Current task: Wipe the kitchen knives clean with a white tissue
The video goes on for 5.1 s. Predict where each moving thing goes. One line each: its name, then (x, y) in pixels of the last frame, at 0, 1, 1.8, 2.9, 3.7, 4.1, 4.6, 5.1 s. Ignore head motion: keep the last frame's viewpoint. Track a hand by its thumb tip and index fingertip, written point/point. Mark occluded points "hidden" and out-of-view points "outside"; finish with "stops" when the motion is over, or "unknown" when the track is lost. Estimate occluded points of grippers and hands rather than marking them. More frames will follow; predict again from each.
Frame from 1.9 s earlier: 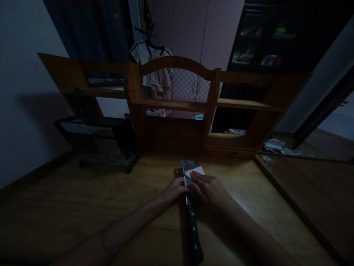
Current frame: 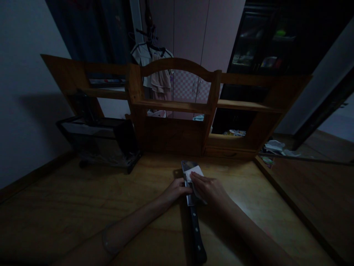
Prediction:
white tissue: (194, 175) (193, 175) (196, 173) (190, 174) (198, 176) (203, 177) (192, 174) (191, 173)
left hand: (193, 191)/(197, 187) (192, 191)/(196, 186) (192, 190)/(196, 185) (192, 190)/(196, 183) (192, 190)/(196, 184) (192, 191)/(196, 184) (193, 182)/(194, 182) (193, 182)/(195, 181)
right hand: (196, 187)/(189, 176) (194, 194)/(191, 180) (202, 188)/(192, 174) (199, 192)/(185, 179) (203, 191)/(192, 179) (206, 189)/(197, 178) (200, 190)/(187, 177) (198, 191)/(186, 180)

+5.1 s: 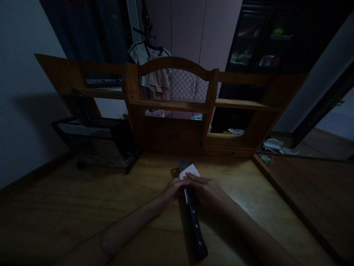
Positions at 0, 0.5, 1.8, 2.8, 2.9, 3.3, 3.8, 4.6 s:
white tissue: (189, 173) (189, 173) (191, 174) (199, 175) (199, 175) (192, 174) stops
right hand: (197, 191)/(184, 180) (197, 191)/(184, 181) (198, 189)/(186, 180) (200, 186)/(193, 181) (199, 187)/(192, 181) (196, 191)/(184, 181) (197, 194)/(182, 182) (196, 195)/(182, 185)

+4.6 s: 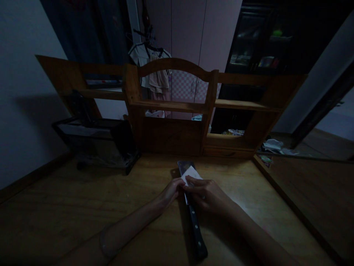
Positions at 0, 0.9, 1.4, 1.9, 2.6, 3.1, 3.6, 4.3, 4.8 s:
white tissue: (191, 174) (193, 175) (193, 175) (194, 174) (207, 176) (189, 175) (192, 171) (188, 172) (195, 170)
left hand: (186, 183)/(189, 182) (184, 178)/(188, 180) (184, 176)/(189, 180) (183, 176)/(189, 179) (181, 176)/(187, 181) (181, 176)/(186, 179) (179, 175)/(188, 177) (180, 173)/(188, 177) (180, 171)/(190, 176)
right hand: (195, 195)/(182, 186) (196, 192)/(186, 188) (196, 192)/(185, 185) (196, 191)/(185, 178) (199, 180)/(199, 182) (190, 192)/(180, 181) (191, 186)/(184, 175) (187, 193)/(179, 178) (190, 187)/(188, 171)

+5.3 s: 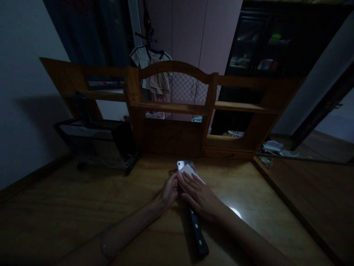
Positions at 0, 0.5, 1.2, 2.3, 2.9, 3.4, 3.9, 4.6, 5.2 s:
steel cleaver with black handle: (191, 205) (192, 206) (192, 207) (192, 206) (193, 206) (193, 205) (193, 205) (193, 208) (184, 212)
white tissue: (189, 172) (190, 171) (193, 171) (190, 172) hidden hidden (198, 172) (191, 170) (193, 167)
left hand: (181, 173)/(190, 175) (182, 173)/(191, 178) (183, 173)/(190, 181) (183, 174)/(189, 181) (187, 177)/(192, 178) (188, 179)/(191, 178) (188, 179)/(192, 180) (187, 174)/(192, 181) (189, 177)/(196, 181)
right hand: (185, 196)/(179, 177) (186, 196)/(184, 174) (188, 191)/(190, 169) (186, 197)/(185, 174) unknown

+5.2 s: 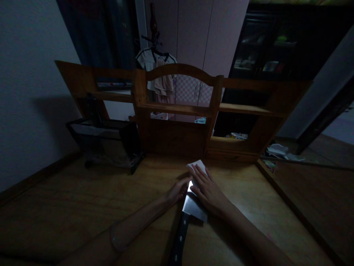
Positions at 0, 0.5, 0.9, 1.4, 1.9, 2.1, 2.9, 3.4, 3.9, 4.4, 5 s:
steel cleaver with black handle: (188, 212) (185, 208) (189, 207) (193, 191) (190, 192) stops
white tissue: (196, 168) (199, 167) (205, 169) (190, 176) (199, 167) (195, 169) (186, 179) (200, 166) (188, 178) (195, 167) (201, 166)
left hand: (193, 177)/(200, 182) (195, 183)/(198, 186) (192, 176)/(197, 179) (179, 168)/(192, 174) (177, 169)/(187, 171) (178, 170)/(187, 171) stops
right hand: (192, 187)/(191, 168) (194, 184)/(193, 166) (200, 180)/(198, 166) (191, 195)/(184, 180) (201, 182)/(194, 171) (197, 190)/(189, 176) (191, 200)/(181, 187) (199, 183)/(193, 170) (191, 196)/(181, 186) (197, 190)/(190, 175) (197, 184)/(194, 170)

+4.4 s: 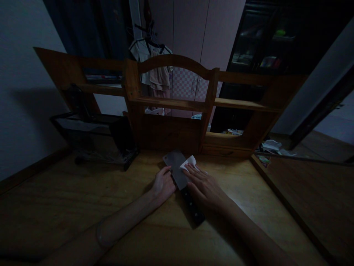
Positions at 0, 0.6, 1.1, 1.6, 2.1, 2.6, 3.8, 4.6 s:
white tissue: (189, 163) (195, 162) (184, 169) (189, 164) (192, 163) (182, 172) (190, 164) (185, 173)
right hand: (190, 186)/(184, 170) (191, 180)/(188, 166) (183, 191)/(177, 177) (186, 185)/(183, 170) (188, 181)/(186, 169) (183, 192)/(176, 179) (188, 182)/(183, 170) (187, 187)/(179, 180)

